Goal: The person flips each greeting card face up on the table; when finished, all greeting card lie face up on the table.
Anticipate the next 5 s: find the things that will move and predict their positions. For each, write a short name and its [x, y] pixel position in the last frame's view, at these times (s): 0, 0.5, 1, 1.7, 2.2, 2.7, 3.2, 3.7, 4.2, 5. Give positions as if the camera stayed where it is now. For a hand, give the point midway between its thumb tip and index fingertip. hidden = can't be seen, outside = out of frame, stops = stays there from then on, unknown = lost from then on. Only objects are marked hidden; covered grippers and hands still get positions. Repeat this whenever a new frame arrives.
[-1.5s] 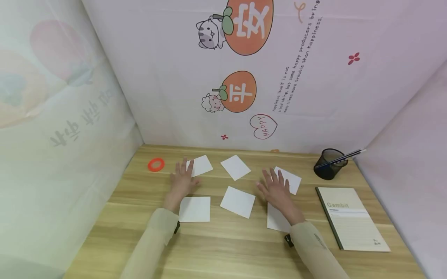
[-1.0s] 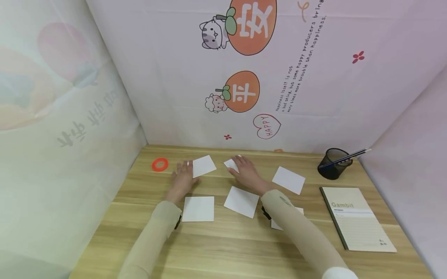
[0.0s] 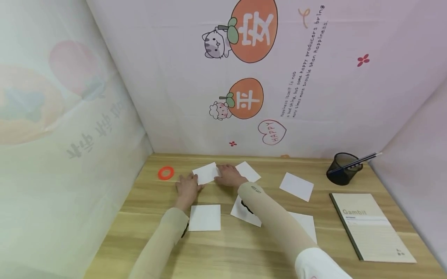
left hand: [204, 181] [206, 180] [209, 180] [207, 182] [205, 182] [202, 177] [201, 172] [201, 171] [202, 170] [208, 164]

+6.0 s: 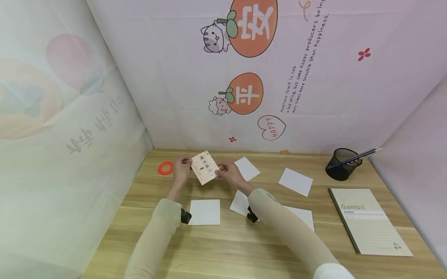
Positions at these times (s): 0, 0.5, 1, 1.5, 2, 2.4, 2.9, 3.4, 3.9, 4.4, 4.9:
peach greeting card with small figure: [205, 167] [209, 167] [206, 165] [206, 168] [206, 174] [206, 175] stops
left hand: [196, 160] [198, 165] [202, 169] [205, 174] [204, 180] [204, 182] [202, 182] [198, 178] [231, 172] [242, 177] [246, 180]
right hand: [220, 168] [227, 163] [223, 161] [218, 169] [220, 182] [220, 184] [218, 183] [223, 171] [247, 157] [253, 161] [254, 163]

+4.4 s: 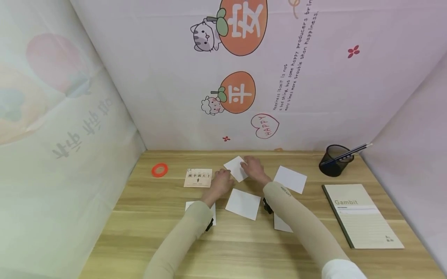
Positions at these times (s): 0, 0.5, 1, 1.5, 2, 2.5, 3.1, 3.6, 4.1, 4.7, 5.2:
white greeting card with colorful cake picture: [236, 169] [238, 169] [240, 168] [242, 168] [242, 168] [242, 167] [244, 167] [245, 168] [249, 167] [247, 162] [247, 161]
left hand: [236, 176] [240, 179] [243, 179] [242, 181] [241, 180] [242, 175] [243, 174] [242, 171] [240, 169] [237, 165] [240, 165]
right hand: [247, 160] [249, 162] [252, 163] [254, 166] [258, 170] [253, 166] [254, 171] [257, 167] [260, 164] [262, 163] [264, 161]

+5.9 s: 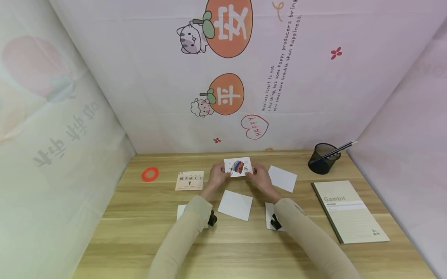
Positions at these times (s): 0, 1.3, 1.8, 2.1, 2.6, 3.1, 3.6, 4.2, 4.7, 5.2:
left hand: [233, 173] [232, 179] [232, 172] [241, 171] [259, 175] [273, 180] stops
right hand: [252, 168] [249, 178] [257, 172] [271, 168] [290, 177] [296, 182] [295, 183] [291, 178] [292, 182] [293, 181]

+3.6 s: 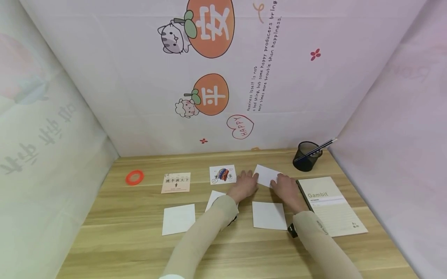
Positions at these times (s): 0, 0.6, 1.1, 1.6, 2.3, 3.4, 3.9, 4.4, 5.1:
left hand: [261, 181] [261, 180] [256, 179] [259, 179] [262, 171] [259, 163] [262, 169] [264, 177] [263, 182]
right hand: [280, 181] [276, 176] [278, 180] [279, 180] [282, 175] [285, 175] [287, 173] [282, 176] [281, 180]

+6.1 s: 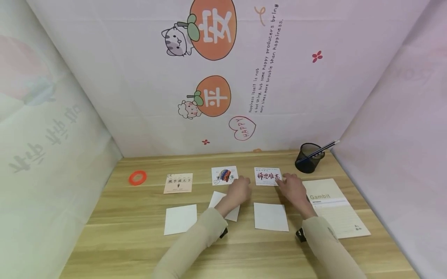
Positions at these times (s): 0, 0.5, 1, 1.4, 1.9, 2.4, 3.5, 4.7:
dark greeting card with white lettering: [271, 217] [271, 217] [271, 217] [272, 217] [272, 216] [273, 213] [277, 204] [275, 200]
left hand: [253, 188] [265, 216] [265, 221] [267, 220] [269, 220] [267, 220] [266, 204] [264, 197]
right hand: [284, 179] [287, 195] [287, 210] [285, 209] [287, 206] [293, 211] [293, 207] [293, 205]

